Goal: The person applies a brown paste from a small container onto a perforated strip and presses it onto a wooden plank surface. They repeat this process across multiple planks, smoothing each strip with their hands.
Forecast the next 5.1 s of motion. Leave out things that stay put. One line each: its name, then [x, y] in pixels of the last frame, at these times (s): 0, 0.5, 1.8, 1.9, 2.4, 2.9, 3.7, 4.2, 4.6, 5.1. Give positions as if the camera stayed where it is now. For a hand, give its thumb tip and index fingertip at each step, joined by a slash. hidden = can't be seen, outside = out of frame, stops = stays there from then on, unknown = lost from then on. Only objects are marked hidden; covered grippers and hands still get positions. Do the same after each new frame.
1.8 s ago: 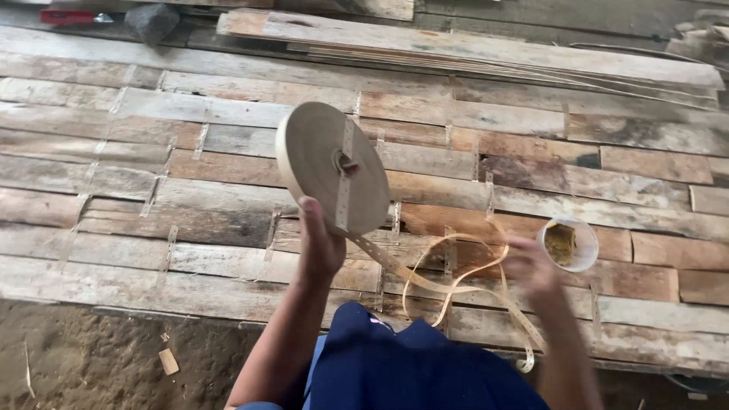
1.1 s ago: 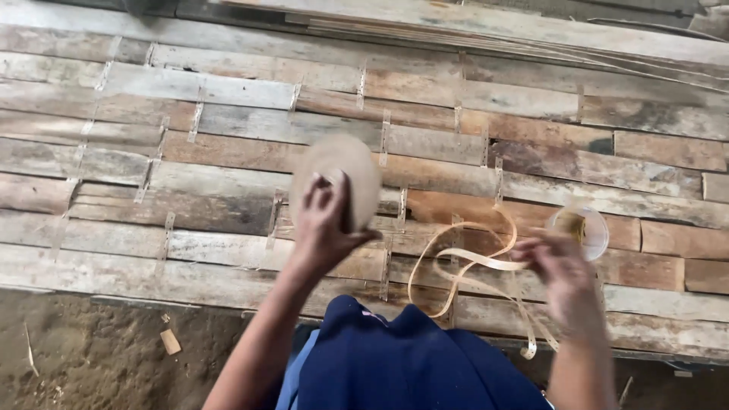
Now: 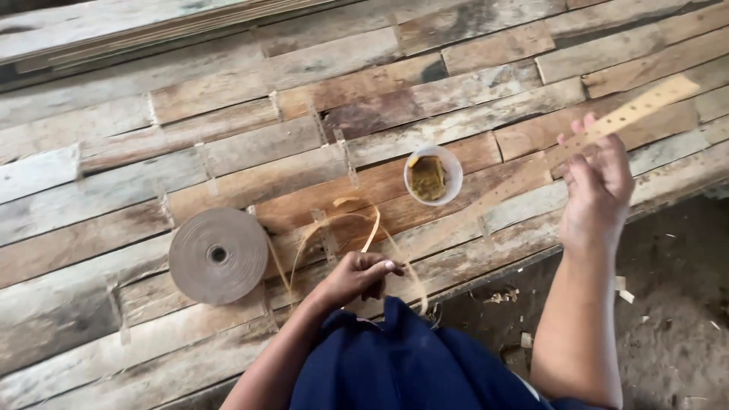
long perforated brown tape strip: [456, 222] [419, 194] [483, 259] [495, 255] [576, 217] [613, 181] [533, 174] [529, 171] [531, 174] [531, 179]
left hand: [394, 263]/[404, 274] [424, 192]/[429, 211] [509, 287]/[514, 268] [523, 279]/[528, 262] [524, 163]/[528, 155] [631, 141]/[621, 136] [493, 114]/[489, 111] [489, 117]/[482, 105] [506, 125]/[503, 108] [506, 129]/[499, 113]
right hand: [575, 155]/[585, 118] [574, 68]/[592, 25] [482, 204]/[455, 188] [517, 217]/[467, 200] [608, 240]/[588, 217] [609, 170]/[600, 166] [524, 165]/[524, 172] [522, 161]/[520, 170] [519, 165]/[518, 173] [520, 167]/[518, 175]

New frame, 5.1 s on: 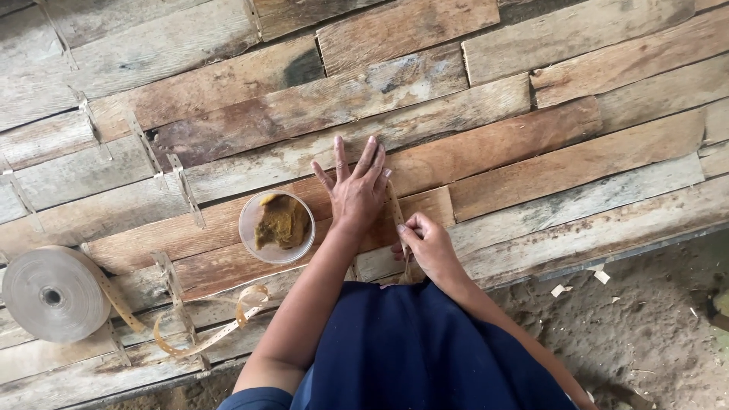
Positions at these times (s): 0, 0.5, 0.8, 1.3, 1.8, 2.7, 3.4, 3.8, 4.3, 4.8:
long perforated brown tape strip: [406, 245] [404, 248] [405, 250] [404, 260] [415, 258] [408, 245] [404, 257] [412, 247] [428, 192] [441, 197]
left hand: [389, 172]/[384, 147] [395, 185]/[382, 149] [402, 203]/[384, 148] [404, 220]/[382, 148] [399, 221]/[377, 146] [398, 220]/[366, 144] [398, 192]/[378, 146] [397, 154]/[389, 120] [433, 157]/[430, 121] [430, 119]/[421, 81]
right hand: [396, 227]/[398, 233] [394, 223]/[398, 231] [393, 223]/[395, 235] [394, 223]/[394, 232] [413, 192]/[416, 195] [375, 168]/[408, 137] [395, 211]/[418, 176] [424, 240]/[442, 214] [480, 257]/[488, 235] [520, 270]/[524, 249]

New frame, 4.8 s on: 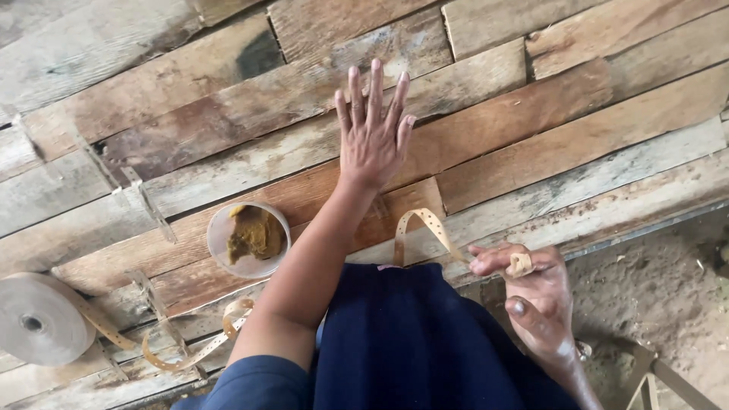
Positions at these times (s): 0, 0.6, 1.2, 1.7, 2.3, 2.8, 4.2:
long perforated brown tape strip: [419, 214] [430, 277] [457, 300] [518, 346] outside [611, 353] [455, 268]
left hand: [409, 108]/[393, 66] [393, 145]/[376, 106] [450, 189]/[456, 160] [525, 354]/[548, 326] [425, 299]/[410, 215] outside/[607, 269] [438, 184]/[432, 181]
right hand: [512, 302]/[517, 274] [519, 377]/[519, 341] [559, 399]/[550, 352] [649, 395]/[636, 391] outside [664, 362]/[617, 245] [462, 254]/[460, 262]

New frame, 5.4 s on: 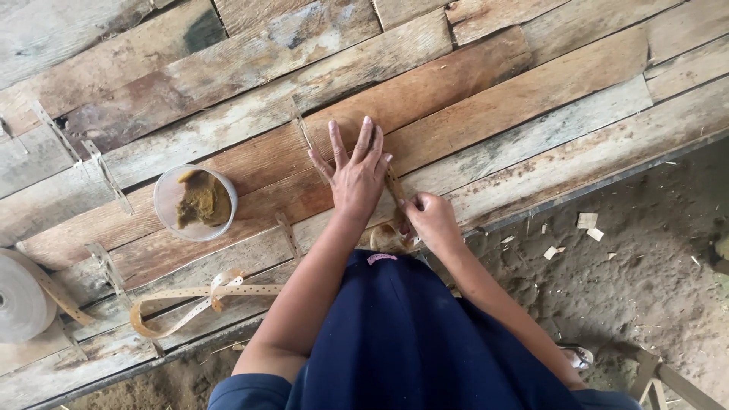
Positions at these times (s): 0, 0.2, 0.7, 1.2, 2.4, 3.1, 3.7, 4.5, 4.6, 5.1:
long perforated brown tape strip: [393, 230] [390, 232] [387, 231] [381, 232] [231, 287] [396, 249] [204, 268] [167, 216] [155, 223] outside
left hand: [389, 156]/[380, 128] [393, 164]/[381, 128] [403, 189]/[381, 129] [401, 197]/[380, 128] [371, 122]/[339, 75] [410, 248]/[414, 239] [210, 278]/[220, 258] [153, 244]/[130, 212] [117, 260]/[95, 223] outside
right hand: [400, 201]/[402, 215] [402, 201]/[402, 215] [403, 201]/[403, 216] [397, 205]/[403, 207] [392, 199]/[422, 195] [461, 205]/[463, 194] [268, 115]/[264, 105] [200, 247]/[165, 223] [199, 246]/[168, 221] [109, 258]/[88, 233]

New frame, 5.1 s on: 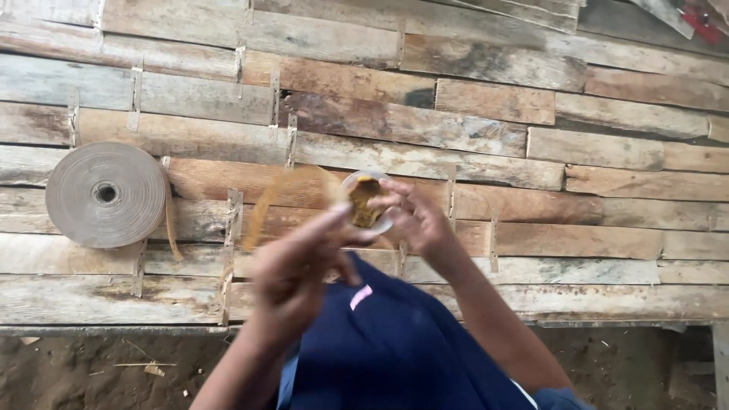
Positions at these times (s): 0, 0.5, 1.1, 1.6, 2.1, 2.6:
long perforated brown tape strip: [308, 177] [498, 220] [426, 173] [387, 127] stops
left hand: [336, 245]/[353, 213] [479, 191]/[500, 193] [420, 72]/[416, 73] [399, 50]/[400, 52] [397, 56]/[401, 55] [406, 69]/[409, 64]
right hand: [398, 210]/[378, 185] [510, 227]/[510, 200] [428, 190]/[423, 180] [422, 102]/[430, 89] [411, 104]/[416, 101] [437, 97]/[439, 79]

